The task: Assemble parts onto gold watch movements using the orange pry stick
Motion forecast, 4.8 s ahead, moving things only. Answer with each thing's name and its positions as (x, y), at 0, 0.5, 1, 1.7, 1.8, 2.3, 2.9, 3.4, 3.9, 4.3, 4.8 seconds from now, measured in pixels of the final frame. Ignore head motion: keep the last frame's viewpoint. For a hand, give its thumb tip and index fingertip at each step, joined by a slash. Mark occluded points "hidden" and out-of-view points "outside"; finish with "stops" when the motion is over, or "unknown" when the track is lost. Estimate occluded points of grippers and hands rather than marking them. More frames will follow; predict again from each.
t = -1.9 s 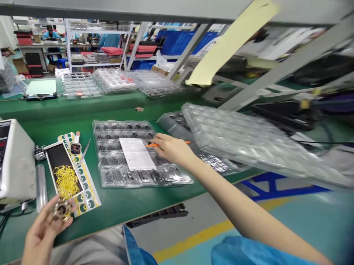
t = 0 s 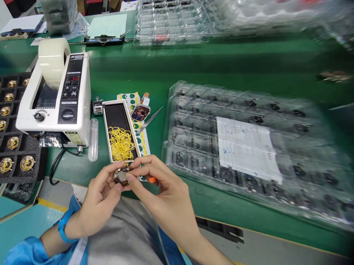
orange pry stick: (152, 179) (141, 177) (160, 213) (156, 203) (157, 206) (156, 205) (176, 208) (154, 213) (167, 198) (149, 189) (144, 164)
gold watch movement case: (122, 176) (118, 176) (118, 182) (122, 187) (122, 187) (122, 187) (120, 189) (117, 192) (117, 183) (120, 173) (120, 153)
left hand: (125, 182)/(129, 164) (123, 172)/(120, 166) (130, 183)/(112, 183) (123, 188)/(129, 174) (123, 188)/(129, 174) (122, 189)/(132, 174) (127, 186)/(119, 185) (127, 193)/(119, 192) (124, 183)/(126, 184) (115, 173)/(127, 159) (43, 153)/(61, 150)
right hand: (128, 172)/(127, 182) (126, 170)/(124, 173) (133, 192)/(124, 191) (134, 188)/(127, 184) (135, 191)/(127, 185) (131, 189)/(126, 185) (143, 183)/(136, 183) (133, 189)/(134, 204) (141, 178)/(144, 205) (121, 175)/(123, 193) (139, 150)/(137, 163)

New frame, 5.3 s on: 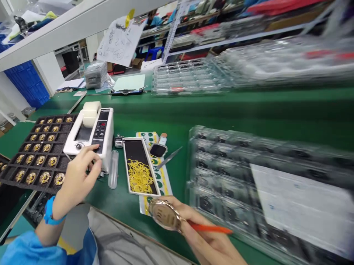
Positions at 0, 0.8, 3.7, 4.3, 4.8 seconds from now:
orange pry stick: (201, 227) (190, 225) (180, 235) (157, 228) (164, 233)
gold watch movement case: (165, 214) (158, 222) (210, 127) stops
left hand: (97, 164)/(98, 175) (155, 216)/(153, 230) (129, 188)/(132, 177) (134, 187)/(136, 178) (137, 192)/(137, 180)
right hand: (175, 217)/(163, 227) (176, 217)/(170, 233) (171, 230)/(160, 226) (170, 245)/(145, 231) (152, 218)/(140, 211)

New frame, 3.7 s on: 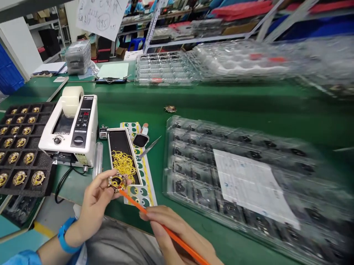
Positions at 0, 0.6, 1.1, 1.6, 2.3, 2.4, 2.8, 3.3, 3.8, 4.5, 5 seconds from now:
orange pry stick: (163, 227) (140, 220) (147, 226) (189, 225) (145, 215) (147, 216) (161, 208) (132, 200) (143, 170) outside (231, 230)
gold watch movement case: (117, 183) (119, 183) (122, 186) (119, 193) (124, 199) (124, 196) (115, 184) (113, 187) (111, 189) (109, 183) (137, 194)
left hand: (113, 184)/(116, 171) (119, 182)/(120, 172) (121, 186)/(121, 173) (131, 193)/(124, 187) (126, 204)/(133, 187) (125, 203)/(130, 184) (115, 192)/(118, 174) (115, 194)/(115, 176) (111, 196)/(111, 179) (110, 182)/(107, 170) (151, 210)/(151, 205)
right hand: (154, 222)/(145, 221) (153, 236)/(129, 224) (135, 211)/(124, 206) (205, 240)/(165, 217) (136, 196)/(130, 197) (133, 198)/(130, 205) (133, 190)/(132, 201) (112, 195)/(111, 205) (134, 170)/(133, 170) (332, 197)/(307, 194) (221, 205)/(201, 204)

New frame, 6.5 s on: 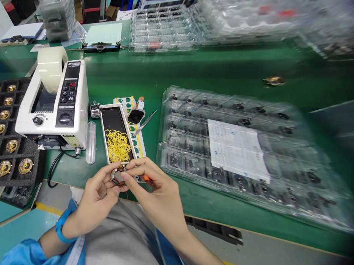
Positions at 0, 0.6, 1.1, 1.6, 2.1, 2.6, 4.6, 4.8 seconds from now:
orange pry stick: (145, 178) (137, 175) (164, 223) (152, 201) (151, 199) (145, 197) hidden (162, 189)
gold watch movement case: (119, 175) (114, 174) (112, 179) (118, 185) (118, 185) (114, 180) hidden (134, 182)
small black and silver watch component: (119, 177) (113, 173) hidden hidden hidden hidden hidden hidden
left hand: (123, 183)/(125, 163) (121, 174)/(117, 167) (119, 174)/(109, 177) (120, 185)/(127, 173) (119, 185)/(127, 173) (120, 179)/(115, 179) (63, 148)/(69, 163) (85, 166)/(86, 182)
right hand: (124, 171)/(124, 181) (123, 172)/(121, 172) (130, 192)/(122, 193) (127, 183)/(124, 181) stops

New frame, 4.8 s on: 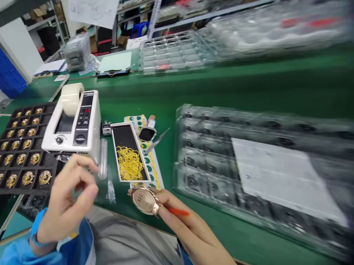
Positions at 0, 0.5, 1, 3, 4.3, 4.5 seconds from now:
orange pry stick: (175, 211) (184, 213) (179, 212) (168, 213) (201, 207) (189, 202)
gold watch movement case: (145, 200) (144, 209) (147, 211) (243, 94) stops
gold watch movement case: hidden hidden hidden (116, 176) (139, 208) (140, 212)
piece of clear tape: (111, 191) (152, 210) (153, 210) hidden hidden hidden
left hand: (98, 178)/(98, 193) (148, 202)/(144, 218) (145, 202)/(141, 216) (114, 179)/(115, 165) (141, 214)/(148, 196) (143, 219)/(150, 199)
right hand: (155, 203)/(146, 215) (168, 204)/(163, 221) (164, 204)/(160, 222) (152, 205)/(142, 202) (171, 199)/(166, 206) (172, 196)/(164, 200)

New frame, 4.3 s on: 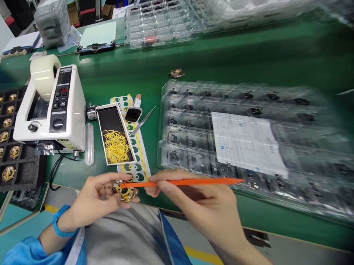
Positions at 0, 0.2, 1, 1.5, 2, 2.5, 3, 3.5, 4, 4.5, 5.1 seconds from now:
orange pry stick: (181, 183) (170, 179) (224, 198) (145, 197) (134, 186) (144, 151) outside (340, 220) (158, 193) (156, 173) (150, 174)
gold watch movement case: (124, 191) (125, 194) (115, 183) (116, 178) (115, 180) (99, 170) (95, 165) (125, 173) (123, 173) (119, 176) (121, 176)
small black and silver watch component: hidden hidden hidden hidden hidden hidden hidden (271, 191) (133, 175) (122, 179) (121, 177)
left hand: (126, 196)/(132, 177) (128, 200)/(133, 180) (129, 184)/(122, 176) (121, 182)/(121, 167) (118, 187)/(120, 167) (100, 175)/(98, 160) (98, 169)/(93, 154) (125, 175)/(124, 161) (133, 183)/(129, 186) (118, 182)/(122, 165) (117, 183)/(124, 165)
right hand: (153, 178)/(149, 186) (155, 175)/(147, 180) (217, 189)/(177, 193) (127, 179)/(121, 177) (123, 176)/(119, 184) (127, 151)/(137, 165) outside/(345, 185) (310, 197)/(270, 189) (141, 181)/(126, 174) (127, 175)/(129, 184) (128, 172)/(128, 183)

